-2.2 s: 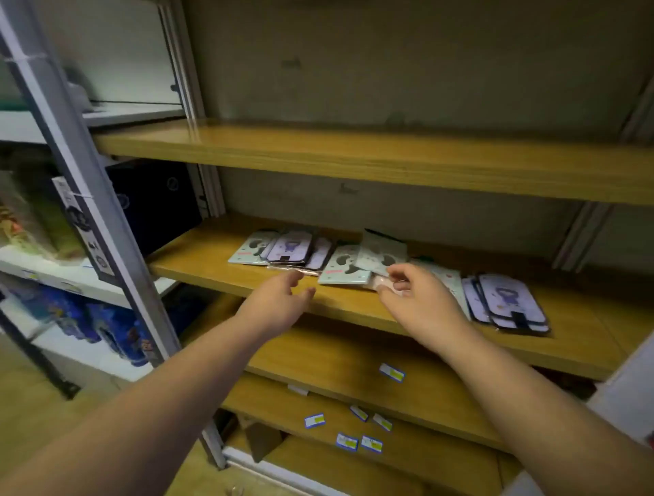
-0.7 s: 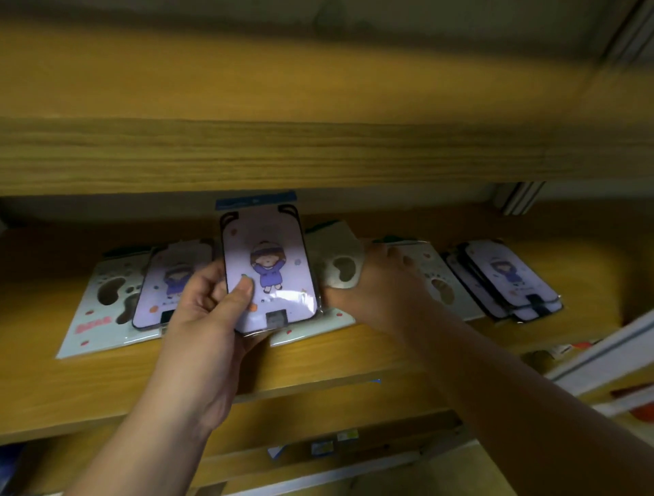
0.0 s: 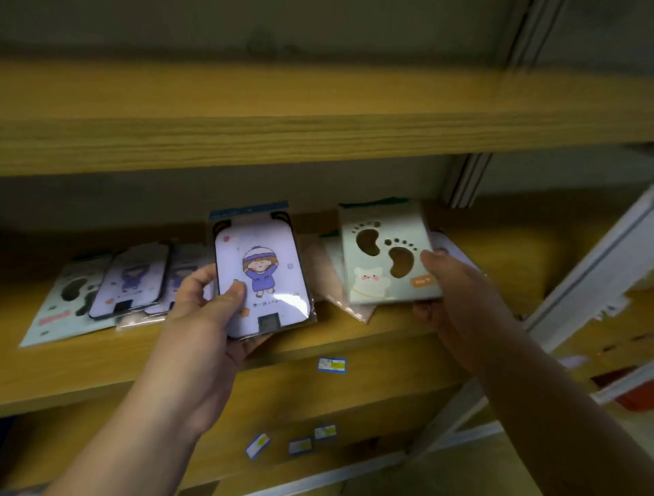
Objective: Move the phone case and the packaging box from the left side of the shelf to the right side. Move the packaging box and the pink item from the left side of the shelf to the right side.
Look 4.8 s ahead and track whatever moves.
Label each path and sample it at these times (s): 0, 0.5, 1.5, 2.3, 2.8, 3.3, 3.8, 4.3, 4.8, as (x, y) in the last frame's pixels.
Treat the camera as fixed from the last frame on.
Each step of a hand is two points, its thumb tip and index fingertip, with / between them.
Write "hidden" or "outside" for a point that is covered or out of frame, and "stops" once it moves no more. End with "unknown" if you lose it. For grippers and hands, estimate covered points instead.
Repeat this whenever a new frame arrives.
purple cartoon phone case: (261, 274) (535, 342) outside outside outside stops
green footprint package with white cat: (386, 253) outside outside outside outside outside stops
left hand: (238, 286)/(233, 263) (549, 367)/(531, 332) outside outside outside outside outside outside/(646, 411) (447, 388)/(388, 343)
right hand: (418, 252)/(409, 252) outside outside outside outside outside outside outside (452, 332)/(427, 298)

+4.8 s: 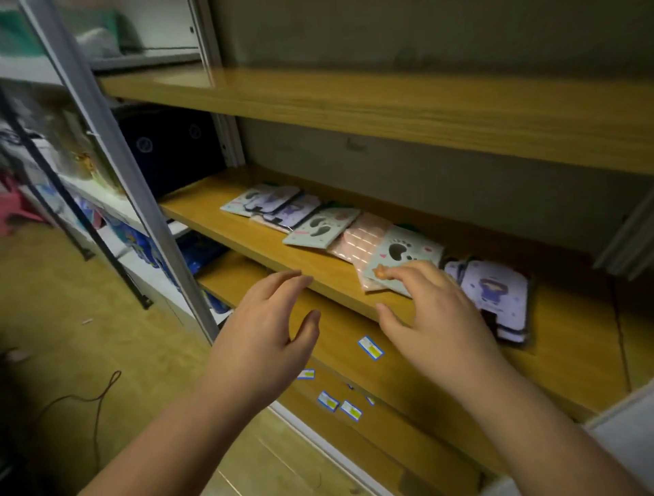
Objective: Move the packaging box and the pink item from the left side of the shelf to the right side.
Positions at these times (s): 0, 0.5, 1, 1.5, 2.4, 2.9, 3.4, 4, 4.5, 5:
green footprint package with red bear face: (322, 227) (322, 227) (319, 224) (293, 208) (324, 242) (458, 448) hidden hidden hidden hidden
pink quilted packet: (370, 268) (370, 268) (370, 268) (371, 246) (461, 319) outside hidden hidden hidden hidden
left hand: (321, 312)/(315, 269) (307, 228)/(288, 230) (312, 234)/(296, 219) (282, 218)/(285, 211) (313, 258)/(320, 241) (414, 458)/(426, 420) outside outside unknown
right hand: (377, 304)/(379, 271) (343, 252)/(350, 236) (345, 260)/(361, 243) (356, 258)/(366, 261) (473, 318)/(476, 323) outside unknown

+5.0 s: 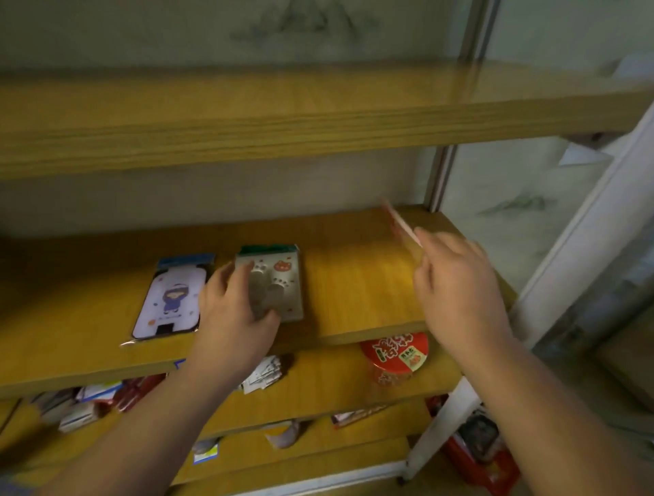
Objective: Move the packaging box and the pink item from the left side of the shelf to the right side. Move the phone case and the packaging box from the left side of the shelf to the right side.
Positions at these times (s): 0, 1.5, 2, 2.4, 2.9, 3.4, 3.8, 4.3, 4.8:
green footprint package with red bear face: (272, 282) (224, 282) stops
left hand: (270, 307)/(248, 259) outside outside outside outside outside outside outside outside
right hand: (421, 261)/(418, 221) outside outside outside outside outside outside outside outside

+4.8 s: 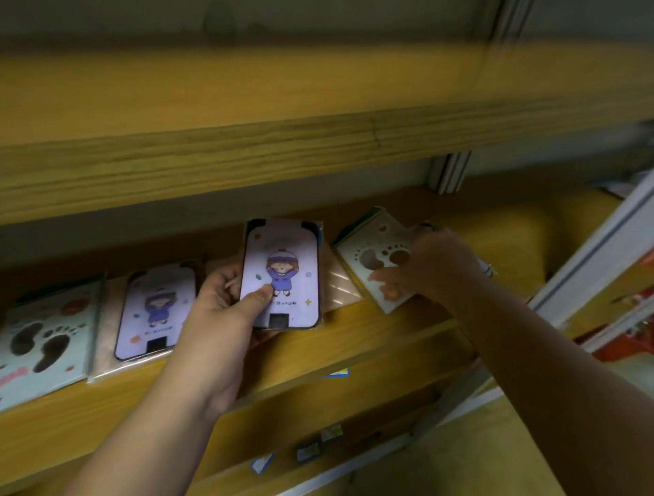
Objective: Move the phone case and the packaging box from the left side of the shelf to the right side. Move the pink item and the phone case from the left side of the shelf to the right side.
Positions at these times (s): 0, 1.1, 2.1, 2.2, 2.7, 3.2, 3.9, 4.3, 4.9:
purple cartoon phone case: (281, 273) outside outside (645, 193) (618, 202) (646, 193) (641, 196) stops
green footprint package with orange bear: (378, 256) outside outside outside outside outside stops
left hand: (269, 288)/(263, 265) outside outside outside (653, 200)/(637, 181) outside outside outside outside
right hand: (371, 273)/(416, 237) outside outside outside outside outside outside outside outside

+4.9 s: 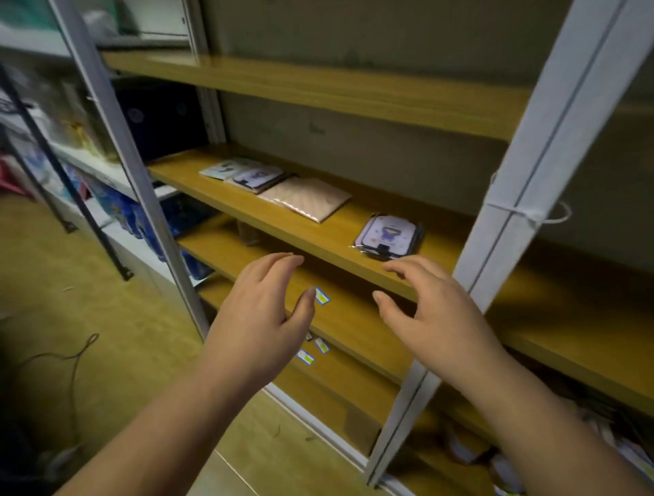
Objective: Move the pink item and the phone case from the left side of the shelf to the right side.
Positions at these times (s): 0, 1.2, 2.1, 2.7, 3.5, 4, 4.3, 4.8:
pink quilted packet: (318, 199) (318, 199) (312, 189) (321, 194) (372, 293) (636, 471) outside outside
purple cartoon phone case: (389, 234) (389, 234) (391, 234) (392, 225) (459, 364) outside outside outside
left hand: (316, 289)/(304, 254) (312, 201)/(297, 180) (304, 187)/(306, 183) (313, 194)/(317, 189) (353, 300)/(365, 279) (591, 459)/(594, 422) outside outside
right hand: (375, 291)/(378, 259) (304, 203)/(316, 191) (375, 235)/(416, 249) (388, 228)/(405, 237) (490, 399)/(490, 387) outside outside outside

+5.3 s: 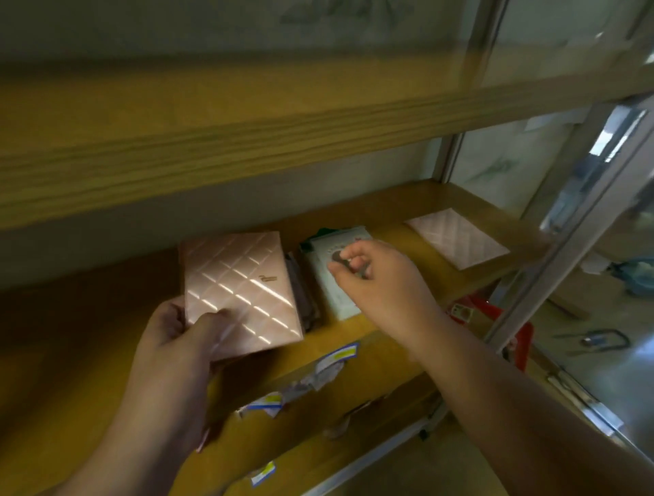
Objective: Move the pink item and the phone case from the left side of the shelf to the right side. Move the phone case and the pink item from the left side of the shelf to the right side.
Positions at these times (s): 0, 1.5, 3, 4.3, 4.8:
pink quilted packet: (241, 294) (483, 224) hidden hidden hidden
left hand: (233, 308)/(221, 301) (418, 271)/(388, 243) unknown
right hand: (330, 263)/(342, 259) (454, 260)/(441, 233) unknown

